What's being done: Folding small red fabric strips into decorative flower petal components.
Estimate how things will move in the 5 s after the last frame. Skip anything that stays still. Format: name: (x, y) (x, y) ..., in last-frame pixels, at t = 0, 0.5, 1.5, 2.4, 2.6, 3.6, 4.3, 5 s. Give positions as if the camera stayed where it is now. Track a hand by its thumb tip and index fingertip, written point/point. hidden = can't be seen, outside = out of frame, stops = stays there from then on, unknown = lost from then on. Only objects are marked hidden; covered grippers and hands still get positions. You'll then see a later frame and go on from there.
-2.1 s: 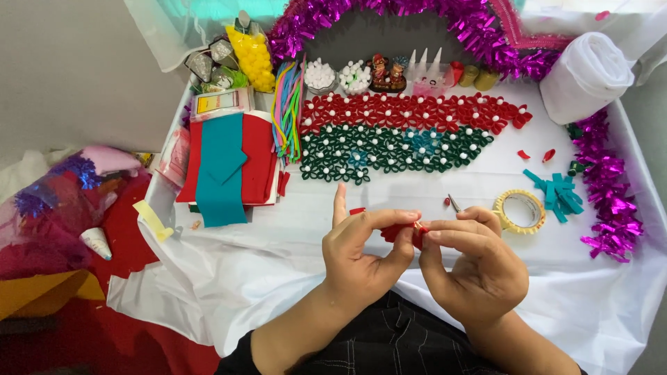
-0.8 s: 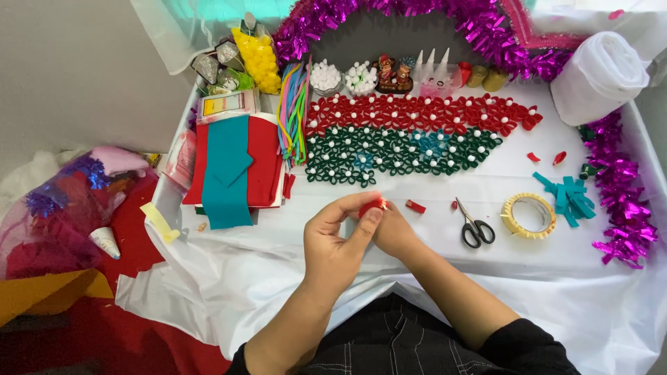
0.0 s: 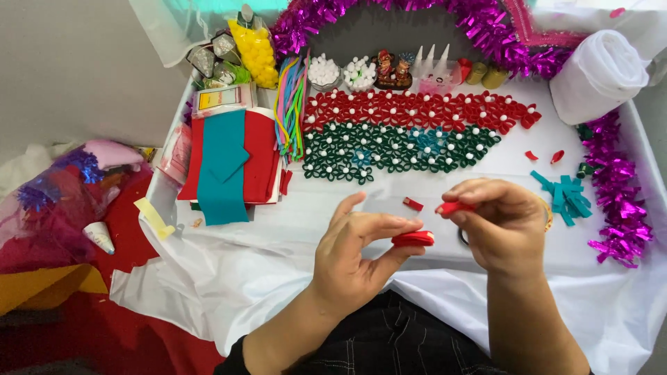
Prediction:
bunch of red fabric petals: (413, 240) (413, 245) (412, 254) (427, 239) (430, 244) (427, 256) (411, 245) (366, 244)
folded red fabric petal: (454, 208) (476, 243) (443, 265) hidden hidden hidden hidden hidden
folded red fabric petal: (557, 156) (557, 156) (557, 156) (557, 156) (557, 156) (557, 156) (557, 156) (536, 151)
left hand: (421, 251)/(397, 223) (428, 254)/(418, 237) (427, 253)/(416, 246) (421, 256)/(428, 231) (421, 258)/(430, 223) (427, 270)/(423, 253) (409, 252)/(412, 245) (356, 240)/(368, 239)
right hand: (456, 219)/(468, 202) (467, 251)/(487, 248) (428, 261)/(459, 272) (432, 259)/(481, 243) (435, 263)/(472, 230) (441, 274)/(473, 253) (411, 254)/(429, 268) (541, 154)/(556, 144)

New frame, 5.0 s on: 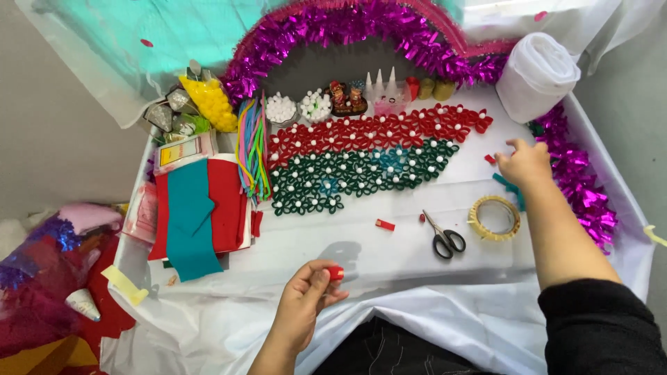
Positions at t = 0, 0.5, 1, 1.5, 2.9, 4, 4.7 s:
bunch of red fabric petals: (335, 273) (331, 257) (375, 278) (373, 283) (387, 318) (390, 328) (391, 330)
folded red fabric petal: (478, 164) (470, 159) (370, 270) (358, 291) (360, 324) (342, 331) (350, 334)
left hand: (324, 271)/(337, 267) (327, 266)/(332, 253) (373, 290)/(357, 254) (371, 298)/(359, 257) (381, 329)/(378, 312) (387, 337)/(382, 324) (391, 337)/(383, 325)
right hand: (498, 156)/(510, 144) (476, 171)/(476, 154) (394, 271)/(419, 241) (398, 286)/(432, 265) (403, 310)/(433, 255) (399, 317)/(421, 266) (397, 320)/(420, 269)

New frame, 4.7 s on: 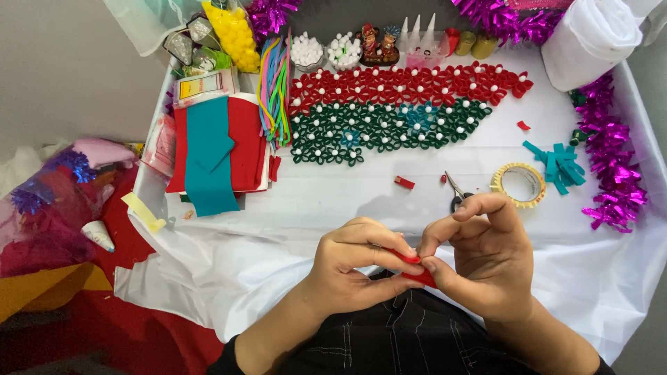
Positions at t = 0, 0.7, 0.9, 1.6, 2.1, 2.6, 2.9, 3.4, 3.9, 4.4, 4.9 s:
bunch of red fabric petals: (420, 276) (420, 265) (415, 266) (417, 261) (414, 262) (412, 265) (411, 259) (405, 251) (386, 228) (376, 216) (344, 216)
folded red fabric petal: (406, 257) (404, 254) (406, 254) (406, 248) (406, 248) (409, 248) (414, 240) (406, 237) (418, 205) (402, 212) (402, 212)
left hand: (419, 284)/(414, 271) (413, 269)/(409, 262) (415, 268)/(412, 261) (414, 268)/(411, 259) (412, 271)/(411, 263) (411, 272)/(411, 264) (405, 267)/(403, 254) (400, 263)/(397, 247) (392, 239)/(383, 215) (382, 221)/(380, 203) (342, 223)/(346, 210)
right hand: (427, 268)/(460, 217) (441, 264)/(491, 241) (426, 270)/(478, 244) (424, 256)/(469, 236) (419, 255)/(462, 234) (422, 257)/(462, 241) (430, 249)/(455, 241) (426, 250)/(466, 214) (435, 211)/(482, 206) (410, 214)/(420, 200) (560, 183)/(562, 181)

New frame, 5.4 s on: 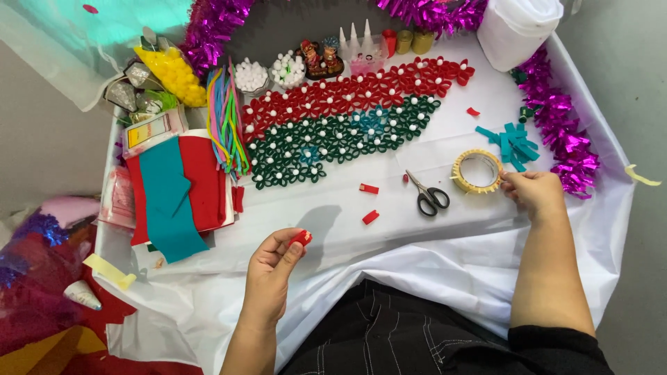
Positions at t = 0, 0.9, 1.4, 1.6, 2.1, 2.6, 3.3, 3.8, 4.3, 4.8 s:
bunch of red fabric petals: (300, 239) (312, 226) (327, 237) (326, 236) (323, 241) (324, 242) (324, 243) (310, 238) (311, 239) (316, 241)
left hand: (299, 247)/(302, 232) (319, 236)/(316, 216) (338, 249)/(336, 229) (337, 247)/(334, 228) (342, 254)/(336, 230) (335, 252)/(334, 230) (336, 254)/(335, 232) (325, 238)/(329, 225) (329, 237)/(329, 223) (333, 239)/(333, 224)
right hand: (506, 174)/(506, 182) (429, 176)/(424, 170) (354, 240)/(357, 236) (354, 235)/(358, 230) (351, 237)/(355, 230) (347, 251)/(349, 235) (349, 247)/(347, 246) (388, 212)/(384, 203) (377, 223)/(380, 217) (375, 214)/(371, 198)

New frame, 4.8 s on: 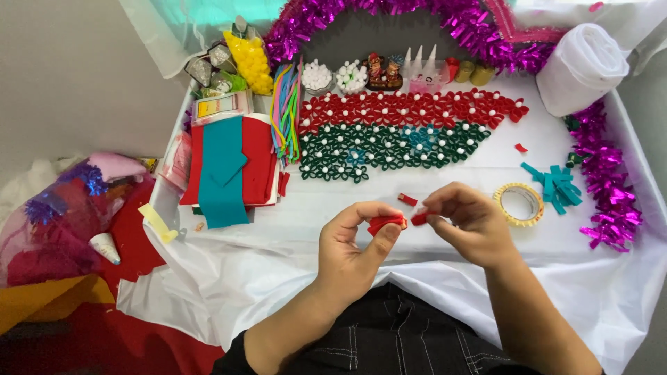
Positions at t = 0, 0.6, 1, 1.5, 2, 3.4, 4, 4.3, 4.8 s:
bunch of red fabric petals: (387, 224) (400, 234) (405, 239) (410, 244) (421, 244) (442, 271) (426, 250) stops
folded red fabric petal: (421, 218) (437, 267) (441, 269) (444, 269) (452, 262) hidden hidden hidden hidden
left hand: (405, 225)/(403, 213) (413, 242)/(406, 225) (420, 245)/(413, 231) (425, 251)/(417, 237) (431, 263)/(427, 233) (431, 276)/(434, 269) (430, 274)/(419, 243) (435, 276)/(422, 243) (426, 276)/(418, 242)
right hand: (426, 220)/(426, 204) (439, 263)/(465, 194) (439, 264)/(467, 193) (439, 258)/(451, 197) (442, 247)/(460, 199) (425, 286)/(458, 287) (439, 305)/(454, 256) (444, 258)/(455, 233) (432, 274)/(444, 234)

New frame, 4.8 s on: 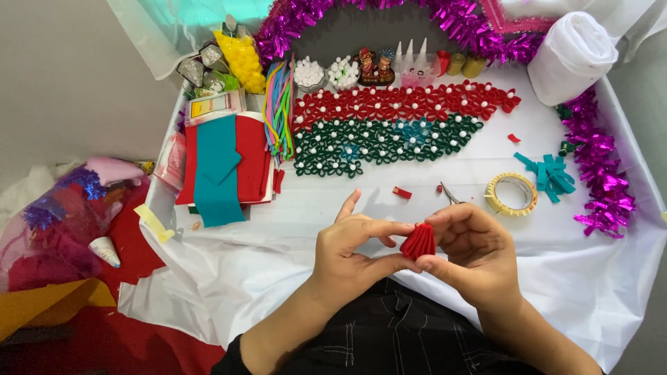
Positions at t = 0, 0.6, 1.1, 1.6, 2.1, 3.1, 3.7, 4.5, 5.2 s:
bunch of red fabric petals: (419, 241) (416, 224) (408, 226) (411, 239) (414, 235) (371, 233) (373, 224) (392, 228) (399, 227)
left hand: (415, 268)/(406, 235) (394, 235)/(383, 197) (404, 239)/(378, 196) (403, 243)/(405, 234) (418, 251)/(420, 220) (378, 249)/(376, 225) (381, 239)/(376, 215) (399, 240)/(399, 217) (404, 243)/(401, 216)
right hand: (422, 266)/(433, 226) (425, 250)/(421, 215) (424, 254)/(425, 220) (435, 241)/(431, 217) (426, 240)/(435, 207) (536, 209)/(534, 214) (539, 192)/(544, 197) (402, 237)/(406, 231) (400, 228)/(430, 209)

